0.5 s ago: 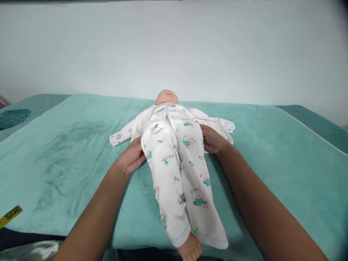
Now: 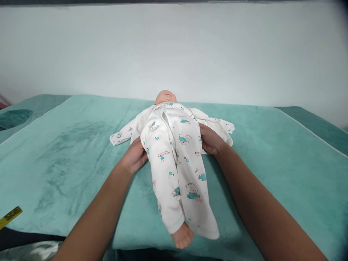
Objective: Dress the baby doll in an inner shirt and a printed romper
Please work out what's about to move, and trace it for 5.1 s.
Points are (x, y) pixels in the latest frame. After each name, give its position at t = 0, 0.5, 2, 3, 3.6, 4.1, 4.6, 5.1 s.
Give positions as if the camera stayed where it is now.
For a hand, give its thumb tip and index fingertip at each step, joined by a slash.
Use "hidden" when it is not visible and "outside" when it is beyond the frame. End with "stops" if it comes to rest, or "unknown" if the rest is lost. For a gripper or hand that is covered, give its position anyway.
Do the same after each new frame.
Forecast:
left hand: (159, 138)/(160, 129) (154, 133)/(153, 135) (153, 111)/(157, 109) (152, 110)/(157, 110) (150, 114)/(156, 112) stops
right hand: (188, 131)/(184, 125) (186, 129)/(184, 126) (183, 113)/(182, 112) (184, 112)/(187, 114) (185, 111)/(181, 111) stops

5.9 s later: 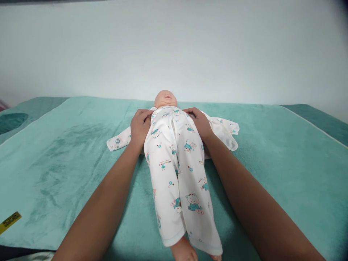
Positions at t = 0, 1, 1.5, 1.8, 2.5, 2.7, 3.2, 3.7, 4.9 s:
white printed baby pants: (177, 165) (177, 165) (177, 165) (177, 165) (176, 171) (178, 174) (173, 174) (172, 182) (178, 186)
left hand: (150, 116)/(156, 114) (150, 116)/(156, 114) (150, 116)/(156, 114) (150, 116)/(156, 114) (164, 244)/(166, 219) outside/(175, 237) outside/(149, 251) outside outside
right hand: (187, 115)/(183, 114) (187, 115)/(183, 114) (187, 115)/(183, 114) (188, 115)/(183, 114) (192, 226)/(183, 224) (192, 257)/(178, 245) (171, 238)/(164, 239) outside outside

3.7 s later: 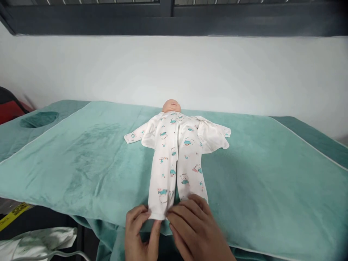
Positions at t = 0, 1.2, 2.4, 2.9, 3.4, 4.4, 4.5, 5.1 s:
left hand: (153, 217)/(153, 213) (181, 216)/(188, 214) unknown
right hand: (177, 223)/(169, 222) (216, 213)/(212, 218) (189, 160)/(184, 155) (189, 162)/(182, 158) (190, 163)/(186, 159) (210, 170)/(199, 176) (210, 169)/(200, 175) (216, 135)/(220, 138)

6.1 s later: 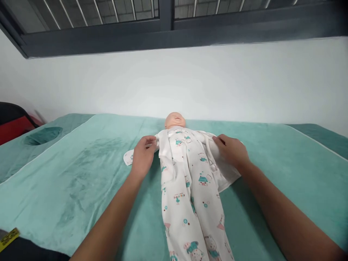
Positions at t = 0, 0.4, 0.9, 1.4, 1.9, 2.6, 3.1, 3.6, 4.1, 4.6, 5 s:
white printed baby shirt: (182, 147) (182, 154) (185, 154) (181, 153) stops
left hand: (159, 142)/(158, 140) (178, 125)/(184, 123) (174, 129)/(178, 127) (176, 126)/(179, 128) (176, 124)/(178, 126) (176, 124)/(178, 126) (177, 126)/(177, 127) (179, 127)/(178, 128) (177, 128)/(179, 129) stops
right hand: (215, 138)/(220, 147) (192, 131)/(193, 138) (183, 130)/(192, 135) (184, 122)/(185, 128) (183, 123)/(183, 128) (180, 127)/(178, 129) (179, 129)/(178, 130) (180, 131)/(176, 132) (184, 132)/(179, 131) (186, 132)/(181, 130) (186, 132)/(181, 128)

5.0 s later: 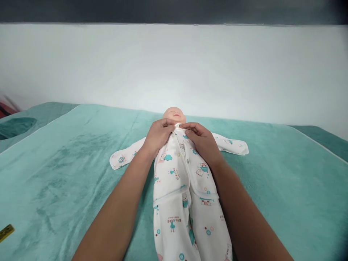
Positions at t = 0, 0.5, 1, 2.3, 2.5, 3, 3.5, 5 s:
left hand: (176, 128)/(179, 126) (176, 127)/(180, 123) (176, 126)/(180, 125) (177, 137)/(178, 138) (177, 137)/(176, 139) (178, 135)/(177, 137) (181, 134)/(181, 136) (182, 139)/(180, 137)
right hand: (188, 132)/(182, 127) (188, 132)/(182, 126) (188, 132)/(182, 127) (179, 138)/(189, 114) (178, 149)/(183, 128) (190, 141)/(191, 148) (187, 137)/(184, 138) (185, 143)/(184, 139)

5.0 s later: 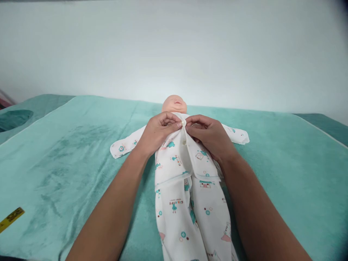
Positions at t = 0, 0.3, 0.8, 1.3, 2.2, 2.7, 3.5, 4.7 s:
left hand: (183, 125)/(181, 123) (185, 125)/(182, 125) (181, 127)/(183, 128) (178, 129)/(182, 131) (181, 126)/(180, 128) (181, 125)/(180, 127) (184, 143)/(183, 146) (191, 139)/(187, 139)
right hand: (187, 128)/(185, 125) (186, 129)/(186, 127) (183, 130)/(185, 127) (184, 129)/(184, 127) (185, 128)/(183, 126) (188, 126)/(184, 127) (185, 145)/(196, 154) (192, 134)/(195, 142)

